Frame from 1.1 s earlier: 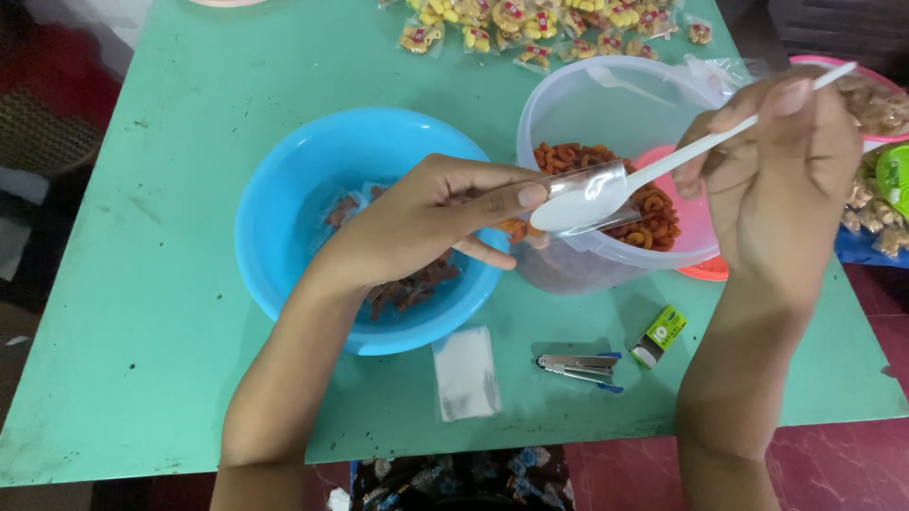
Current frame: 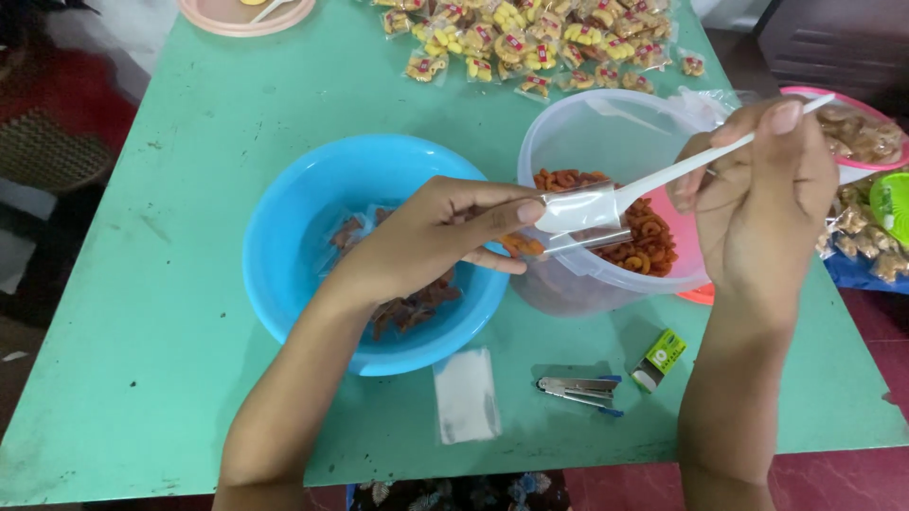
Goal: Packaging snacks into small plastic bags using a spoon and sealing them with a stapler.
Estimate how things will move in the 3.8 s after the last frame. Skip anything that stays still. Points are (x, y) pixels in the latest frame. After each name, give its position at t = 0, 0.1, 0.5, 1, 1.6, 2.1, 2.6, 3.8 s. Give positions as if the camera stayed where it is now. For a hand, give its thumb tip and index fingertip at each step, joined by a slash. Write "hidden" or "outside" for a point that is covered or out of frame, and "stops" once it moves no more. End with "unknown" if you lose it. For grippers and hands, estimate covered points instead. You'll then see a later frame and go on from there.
white plastic spoon: (665, 176) (643, 182) (747, 144) (579, 203) (602, 228) (619, 197) (622, 196) (640, 179)
small clear plastic bag with orange snacks: (562, 224) (563, 226) (550, 203) (543, 192) (549, 197) (538, 195) (538, 196) (552, 181)
left hand: (529, 221)/(564, 197) (533, 224)/(570, 197) (513, 201)/(554, 178) (514, 194)/(546, 166) (512, 202)/(547, 169) (500, 172)/(543, 166) (499, 167)/(542, 166) (504, 190)/(535, 159)
right hand: (786, 111)/(725, 145) (732, 121)/(685, 152) (892, 84)/(816, 120) (612, 193)/(583, 186) (661, 211)/(600, 226) (659, 166)/(619, 188) (658, 157)/(624, 184) (697, 130)/(668, 151)

